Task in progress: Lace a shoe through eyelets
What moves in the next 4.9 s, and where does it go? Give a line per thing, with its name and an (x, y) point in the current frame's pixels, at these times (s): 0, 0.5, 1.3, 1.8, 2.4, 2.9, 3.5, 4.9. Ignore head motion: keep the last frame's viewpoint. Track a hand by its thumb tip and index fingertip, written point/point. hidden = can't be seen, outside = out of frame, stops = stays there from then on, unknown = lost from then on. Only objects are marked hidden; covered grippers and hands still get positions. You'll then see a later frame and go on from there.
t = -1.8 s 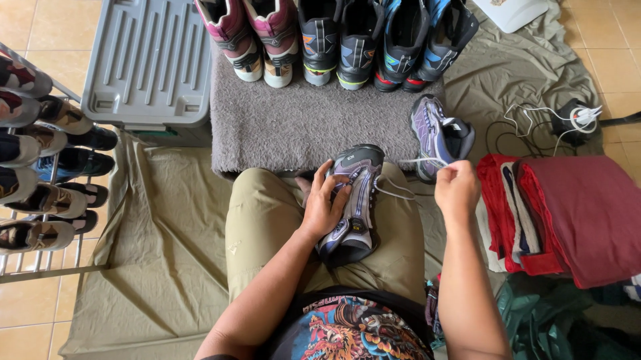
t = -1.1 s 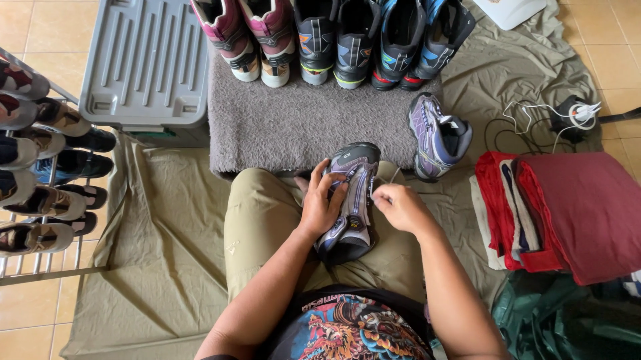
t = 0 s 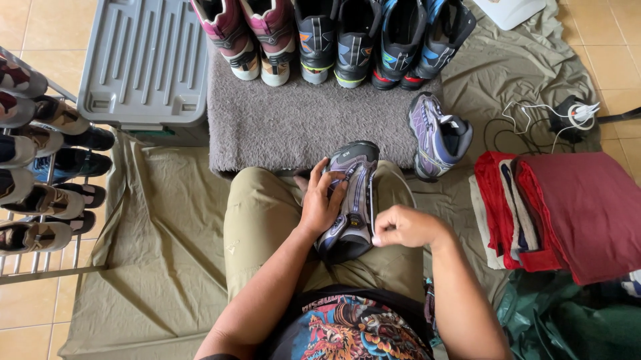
purple hiking shoe: (350, 201) (348, 201) (349, 200) (350, 201) (348, 201) (345, 197) (329, 193) (327, 174)
light gray shoelace: (373, 212) (378, 223) (377, 209) (374, 198) (368, 190) (367, 236) (346, 276) (335, 203)
left hand: (344, 184)/(342, 177) (344, 183)/(342, 176) (344, 183)/(342, 176) (345, 184)/(343, 177) (344, 184)/(342, 177) (338, 179)/(335, 173) (317, 169)/(314, 174) (268, 152)/(288, 172)
right hand: (372, 244)/(379, 245) (368, 183)/(369, 190) (364, 183)/(368, 189) (376, 226)/(384, 229) (368, 193)/(372, 200) (387, 305)/(396, 305) (366, 281)/(366, 289) (378, 228)/(376, 234)

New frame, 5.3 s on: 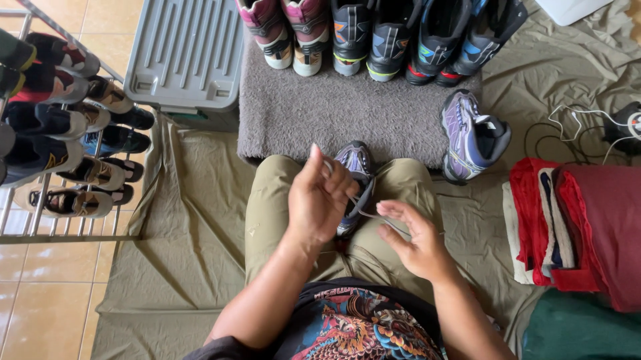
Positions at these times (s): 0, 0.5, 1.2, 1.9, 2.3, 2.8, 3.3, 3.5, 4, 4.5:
light gray shoelace: (359, 207) (359, 209) (385, 208) (394, 201) (394, 202) (395, 202) (368, 234) (351, 225) (382, 201) (366, 225)
left hand: (311, 148)/(326, 176) (325, 167)/(340, 193) (368, 190)/(393, 193) (376, 199)/(370, 197) (375, 207)/(366, 199) (373, 202)/(367, 192) (392, 221)/(403, 230) (377, 214)/(384, 221) (360, 200)/(358, 196) (358, 183)/(403, 183)
right hand: (377, 229)/(380, 204) (363, 214)/(362, 211) (404, 204)/(401, 206) (425, 204)/(420, 205) (425, 204)/(421, 205) (423, 207)/(418, 205) (369, 247)/(363, 181) (368, 232)/(359, 187) (409, 203)/(407, 194) (397, 216)/(394, 214)

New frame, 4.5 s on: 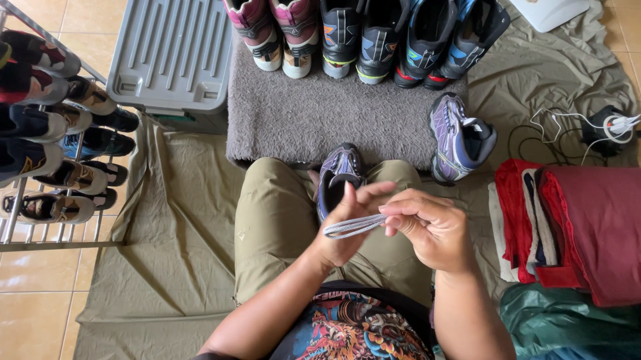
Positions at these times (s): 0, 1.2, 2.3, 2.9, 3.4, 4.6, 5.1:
light gray shoelace: (358, 225) (393, 208) (383, 227) (371, 217) hidden (377, 222) (372, 217)
left hand: (349, 184)/(392, 183) (370, 204)/(369, 207) (383, 224)/(383, 222) (365, 213)/(368, 188) (380, 220)/(369, 245) (371, 225)/(370, 232) (364, 221)/(356, 224)
right hand: (387, 215)/(384, 214) (421, 202)/(416, 207) (363, 240)/(354, 189) (384, 220)/(376, 213) (374, 227)/(369, 227) (370, 200)/(364, 202) (371, 235)/(367, 241)

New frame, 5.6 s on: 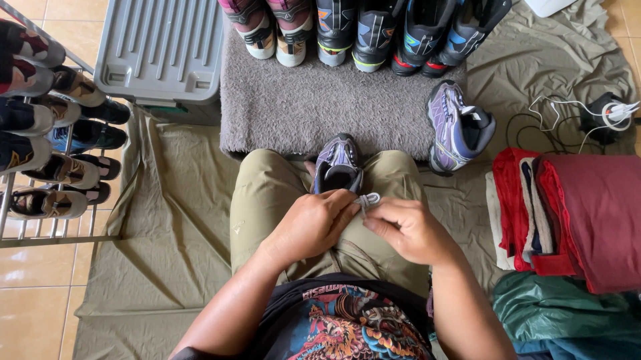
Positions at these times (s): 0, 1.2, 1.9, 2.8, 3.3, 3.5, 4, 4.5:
light gray shoelace: (368, 201) (380, 225) (371, 222) (364, 198) (376, 208) (367, 198) (380, 231) (369, 205)
left hand: (357, 208)/(352, 210) (369, 228)/(359, 232) (361, 227)/(356, 229) (356, 203)/(351, 202) (363, 213)/(361, 216) (354, 207)/(352, 206) (367, 229)/(359, 235) (356, 212)/(351, 212)
right hand: (363, 220)/(361, 226) (374, 202)/(369, 207) (374, 215)/(370, 222) (357, 235)/(356, 244) (367, 210)/(365, 210) (360, 229)/(358, 238) (368, 207)/(365, 213) (366, 232)/(363, 240)

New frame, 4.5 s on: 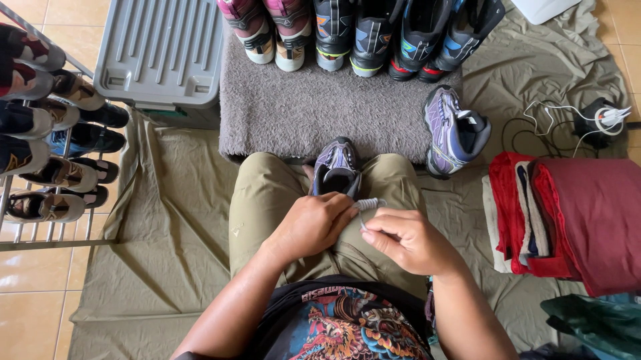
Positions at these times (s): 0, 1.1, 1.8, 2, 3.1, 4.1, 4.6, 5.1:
light gray shoelace: (368, 205) (375, 234) (366, 205) (365, 224) (381, 242) (364, 232) (378, 222) (361, 219)
left hand: (355, 212)/(350, 212) (363, 238)/(355, 239) (356, 217)/(351, 217) (362, 226)/(355, 228) (364, 239)/(356, 242) (353, 237)/(348, 239) (364, 234)/(359, 240) (349, 225)/(349, 221)
right hand: (365, 232)/(362, 240) (372, 213)/(368, 224) (364, 238)/(365, 250) (371, 226)/(370, 236) (363, 214)/(364, 223) (365, 217)/(365, 228) (356, 226)/(362, 231) (362, 238)/(365, 249)

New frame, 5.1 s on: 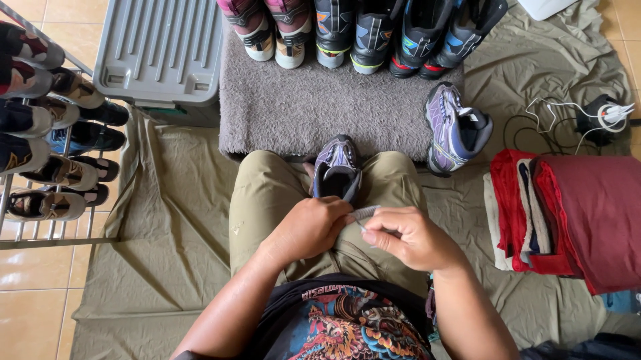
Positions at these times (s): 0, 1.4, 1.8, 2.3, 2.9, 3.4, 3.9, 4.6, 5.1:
light gray shoelace: (363, 214) (371, 230) (360, 200) (381, 226) (360, 206) (380, 220) (365, 239) (380, 203) (379, 187)
left hand: (350, 220)/(350, 216) (361, 230)/(364, 220) (352, 202)/(352, 196) (364, 227)/(365, 220) (354, 202)/(355, 198) (359, 223)/(359, 214) (357, 224)/(365, 223) (361, 206)/(362, 201) (367, 207)/(365, 197)
right hand: (363, 233)/(366, 243) (357, 213)/(355, 219) (348, 228)/(351, 239) (360, 206)/(361, 211) (357, 226)/(353, 232) (353, 225)/(357, 218) (361, 222)/(356, 228) (365, 211)/(367, 205) (366, 215)/(373, 211)

